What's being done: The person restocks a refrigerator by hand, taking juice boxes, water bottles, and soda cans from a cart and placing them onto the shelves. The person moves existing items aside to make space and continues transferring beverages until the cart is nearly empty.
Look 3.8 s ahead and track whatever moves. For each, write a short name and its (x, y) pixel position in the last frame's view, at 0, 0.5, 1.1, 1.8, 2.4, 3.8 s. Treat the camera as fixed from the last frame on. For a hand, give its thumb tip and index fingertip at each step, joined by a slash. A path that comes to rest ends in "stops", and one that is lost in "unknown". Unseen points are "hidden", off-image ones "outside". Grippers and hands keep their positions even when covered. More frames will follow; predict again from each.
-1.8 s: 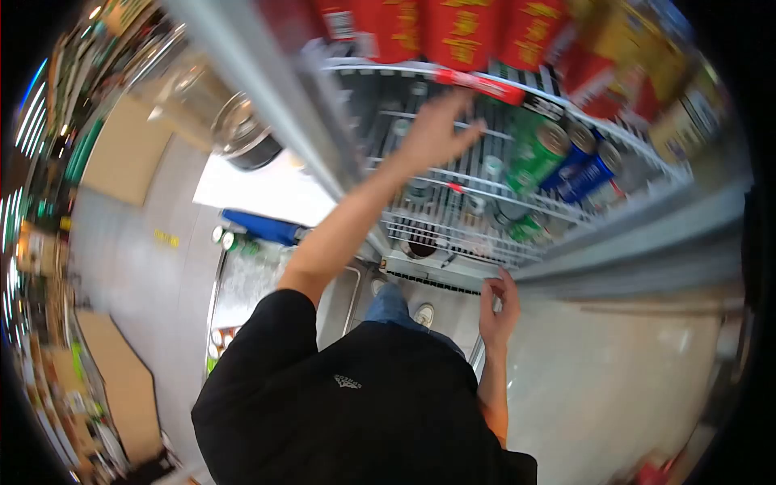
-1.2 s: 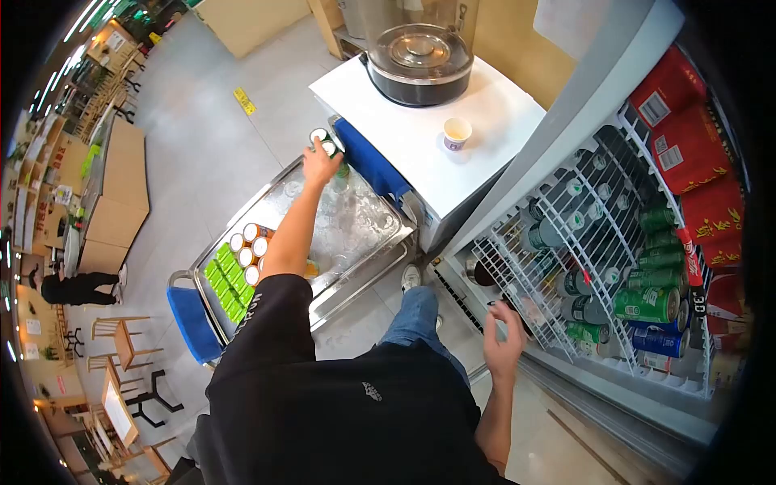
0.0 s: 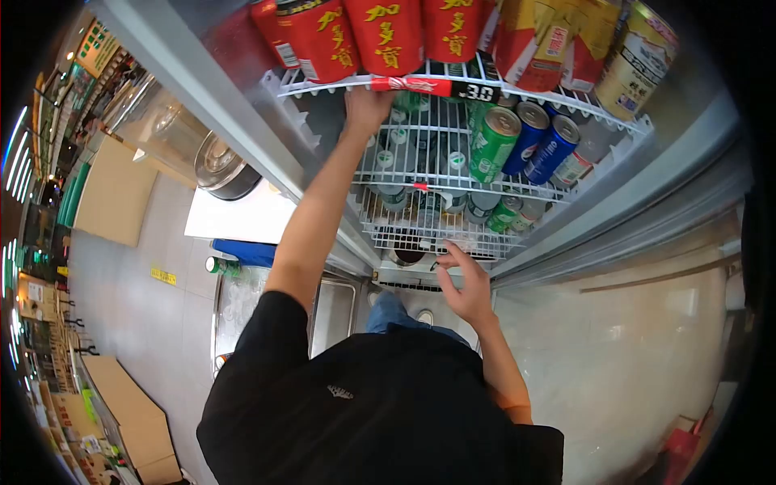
left hand: (398, 86)/(382, 78) (408, 69)/(397, 63) (366, 218)/(365, 211) (222, 254)/(204, 258) (218, 275)/(197, 259) (395, 65)/(387, 52)
right hand: (441, 271)/(446, 242) (478, 294)/(493, 271) (424, 273)/(423, 254) (408, 177)/(408, 167) (408, 177)/(405, 171) (413, 180)/(413, 177)

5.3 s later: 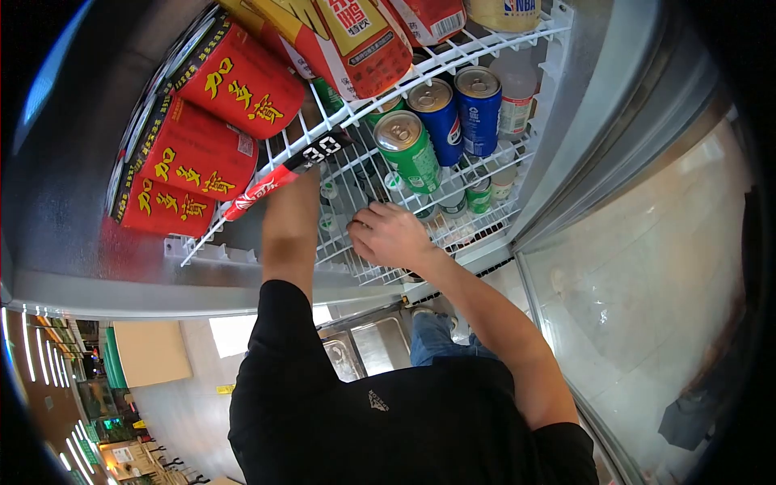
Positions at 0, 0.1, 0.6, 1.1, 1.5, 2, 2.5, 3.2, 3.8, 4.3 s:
yellow drink can: (346, 430) (346, 430) (346, 430) (346, 430) (346, 430) (343, 432) (346, 424) (326, 262) (330, 173) (332, 154)
left hand: (309, 105)/(303, 105) (311, 104)/(305, 104) (311, 106)/(308, 106) (338, 249)/(330, 236) (360, 395)/(357, 393) (354, 434)/(327, 443) (352, 424)/(328, 428) (337, 375)/(257, 371) (341, 431)/(318, 429) (333, 436)/(311, 432)
right hand: (356, 241)/(361, 234) (357, 239)/(362, 234) (357, 237)/(359, 233) (362, 236)/(355, 228) (346, 239)/(343, 230) (346, 238)/(343, 227) (349, 242)/(345, 237) (326, 301)/(317, 241) (324, 212)/(345, 151) (332, 218)/(329, 184)

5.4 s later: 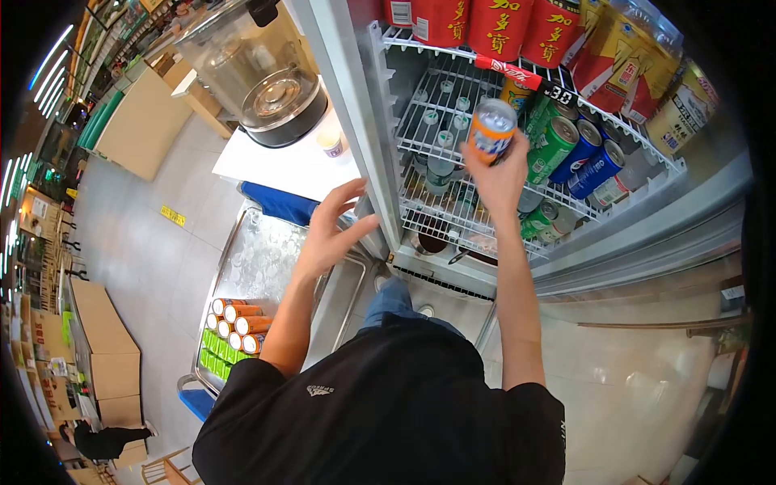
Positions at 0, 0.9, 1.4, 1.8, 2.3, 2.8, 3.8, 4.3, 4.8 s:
orange soda can: (491, 131) (498, 102) (520, 105) (524, 113) (524, 113) hidden hidden hidden hidden
orange soda can: (255, 344) (255, 344) (258, 340) (258, 339) (366, 219) (522, 128) stops
left hand: (374, 221)/(362, 180) (260, 337)/(239, 326) (259, 344)/(236, 338) (262, 337)/(241, 336) (365, 240)/(342, 191) (530, 145)/(523, 100) (262, 312)/(249, 306) (259, 330)/(231, 327) (250, 340)/(222, 333)
right hand: (465, 148)/(505, 128) (455, 125)/(479, 100) (465, 106)/(483, 84) (467, 106)/(484, 86) (432, 220)/(435, 183) (495, 195)/(514, 166) (492, 169)/(495, 160) stops

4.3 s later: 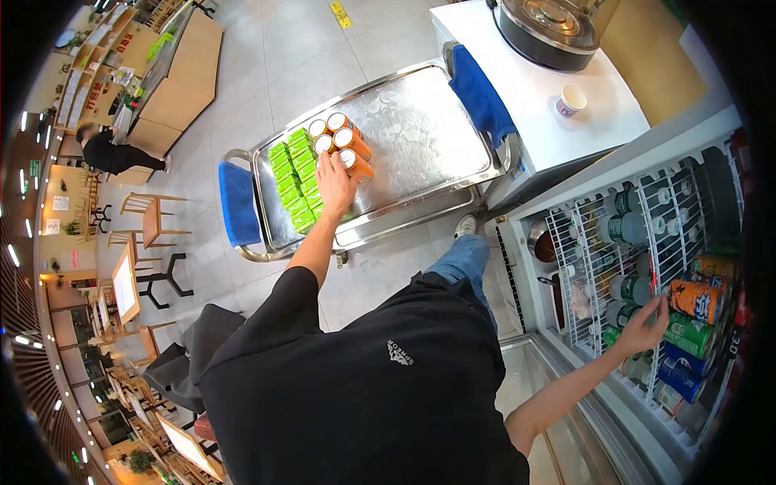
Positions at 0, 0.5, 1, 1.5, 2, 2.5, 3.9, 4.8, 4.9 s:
orange soda can: (328, 169) (330, 173) (358, 160) (602, 233) (717, 273) (711, 259) (725, 252) hidden hidden
orange soda can: (356, 164) (356, 164) (356, 164) (356, 164) (356, 164) (346, 177) (532, 212) (709, 253) (706, 255)
left hand: (357, 176)/(334, 151) (340, 176)/(319, 148) (370, 172)/(352, 147) (547, 243)/(569, 192) (532, 196)/(542, 156) (354, 164)/(336, 138) (518, 234)/(534, 178) (372, 132)/(359, 113) (370, 141)/(357, 119)
right hand: (659, 298)/(665, 293) (658, 298)/(664, 296) (656, 299)/(662, 296) (586, 270)/(638, 254) (689, 233)/(713, 262) (679, 234)/(709, 266) (518, 254)/(549, 194) (688, 243)/(704, 271) (672, 246)/(694, 265)

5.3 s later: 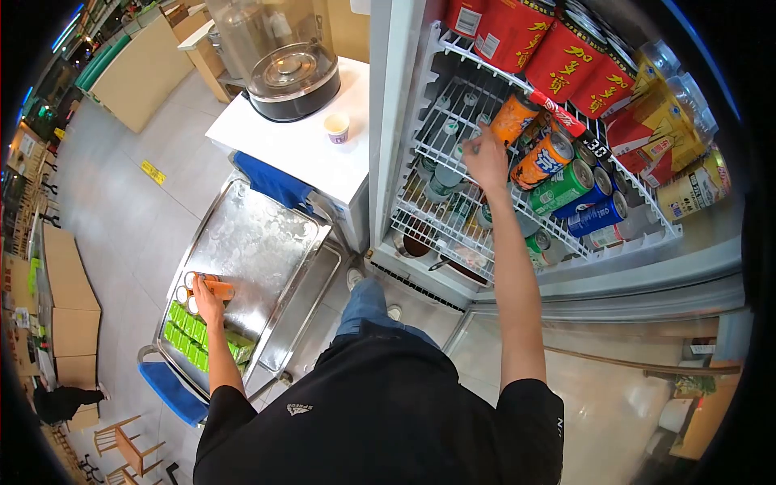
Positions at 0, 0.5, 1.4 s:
orange soda can: (216, 290) (215, 290) (387, 197)
left hand: (209, 290)/(198, 275) (207, 291)/(200, 277) (378, 218)/(349, 163)
right hand: (467, 141)/(480, 122) (483, 115)/(491, 105) (386, 218)/(403, 165)

